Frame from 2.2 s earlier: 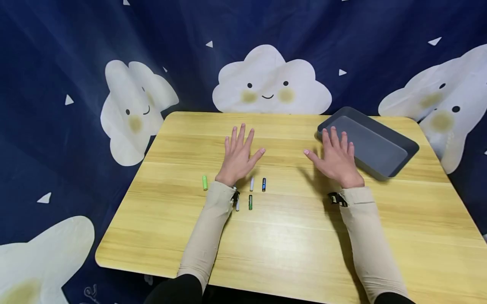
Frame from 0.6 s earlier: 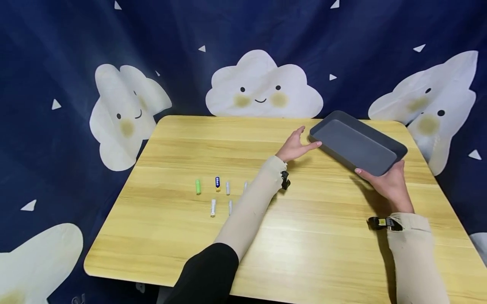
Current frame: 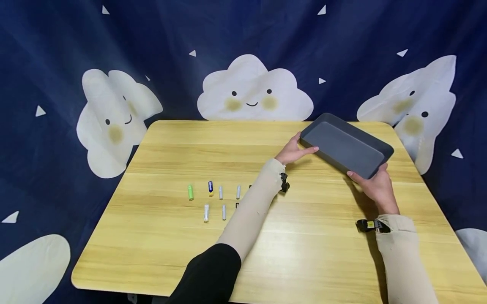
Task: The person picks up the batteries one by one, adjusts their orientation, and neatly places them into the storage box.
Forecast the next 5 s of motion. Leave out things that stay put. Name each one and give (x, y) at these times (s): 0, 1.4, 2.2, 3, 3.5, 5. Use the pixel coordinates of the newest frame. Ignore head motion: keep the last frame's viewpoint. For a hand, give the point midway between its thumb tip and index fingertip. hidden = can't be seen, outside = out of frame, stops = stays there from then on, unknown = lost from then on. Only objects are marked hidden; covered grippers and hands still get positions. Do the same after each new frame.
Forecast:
dark gray rectangular tray: (346, 146) (317, 149) (301, 151) (290, 151) stops
left hand: (308, 139) (284, 153) (270, 164) unknown
right hand: (370, 164) (344, 163) (329, 162) (318, 159) (316, 153) (317, 154)

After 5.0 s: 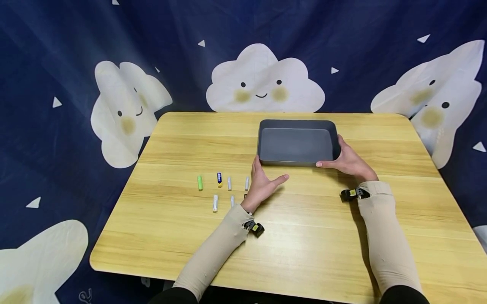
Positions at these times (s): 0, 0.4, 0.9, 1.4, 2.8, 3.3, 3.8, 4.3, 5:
light green battery: (200, 182) (200, 182) (200, 182) (200, 182) (201, 176) (215, 159) (235, 142) (249, 133) (263, 135)

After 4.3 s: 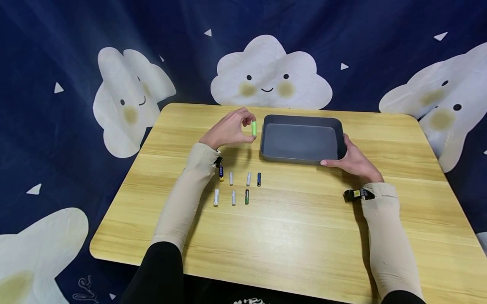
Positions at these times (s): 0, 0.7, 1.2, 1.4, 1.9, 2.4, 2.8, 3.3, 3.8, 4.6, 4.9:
light green battery: (254, 128) (268, 131) (271, 134) (270, 135) (269, 138) stops
left hand: (253, 130) (268, 131) (271, 135) (271, 137) (268, 142) (268, 142) (268, 143) (265, 136) (238, 142) (219, 170) (220, 174)

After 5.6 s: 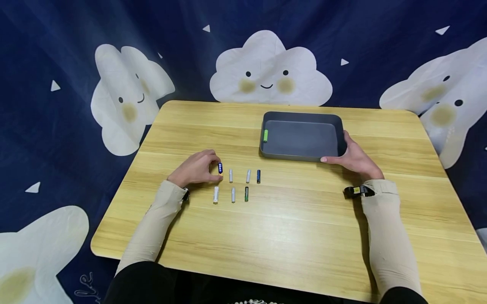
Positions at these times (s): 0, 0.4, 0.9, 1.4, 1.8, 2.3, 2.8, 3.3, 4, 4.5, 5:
blue and yellow battery: (220, 169) (224, 162) (231, 154) (237, 146) (243, 138) (253, 131) (261, 127) (266, 127) (270, 133) stops
left hand: (220, 172) (223, 166) (229, 157) (235, 149) (242, 141) (252, 133) (260, 129) (265, 129) (269, 134) (268, 139) (268, 140)

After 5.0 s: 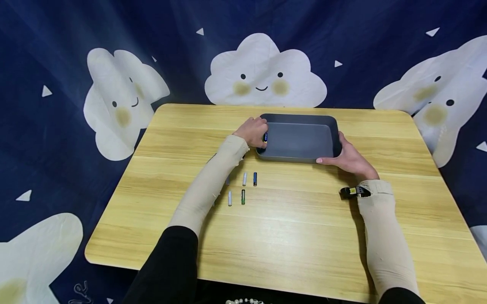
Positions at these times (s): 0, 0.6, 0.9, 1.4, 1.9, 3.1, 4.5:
thick white battery: (212, 198) (212, 198) (212, 198) (212, 198) (212, 198) (212, 198) (216, 178)
left hand: (264, 142) (263, 141) (265, 140) (255, 131) (235, 149) (212, 198) (215, 181)

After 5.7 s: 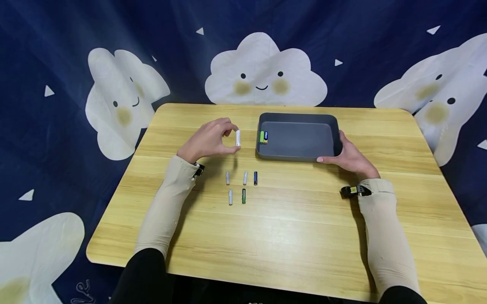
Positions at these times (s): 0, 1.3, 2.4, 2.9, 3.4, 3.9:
thick white battery: (238, 139) (262, 128) (269, 135) stops
left hand: (236, 141) (262, 129) (269, 138) stops

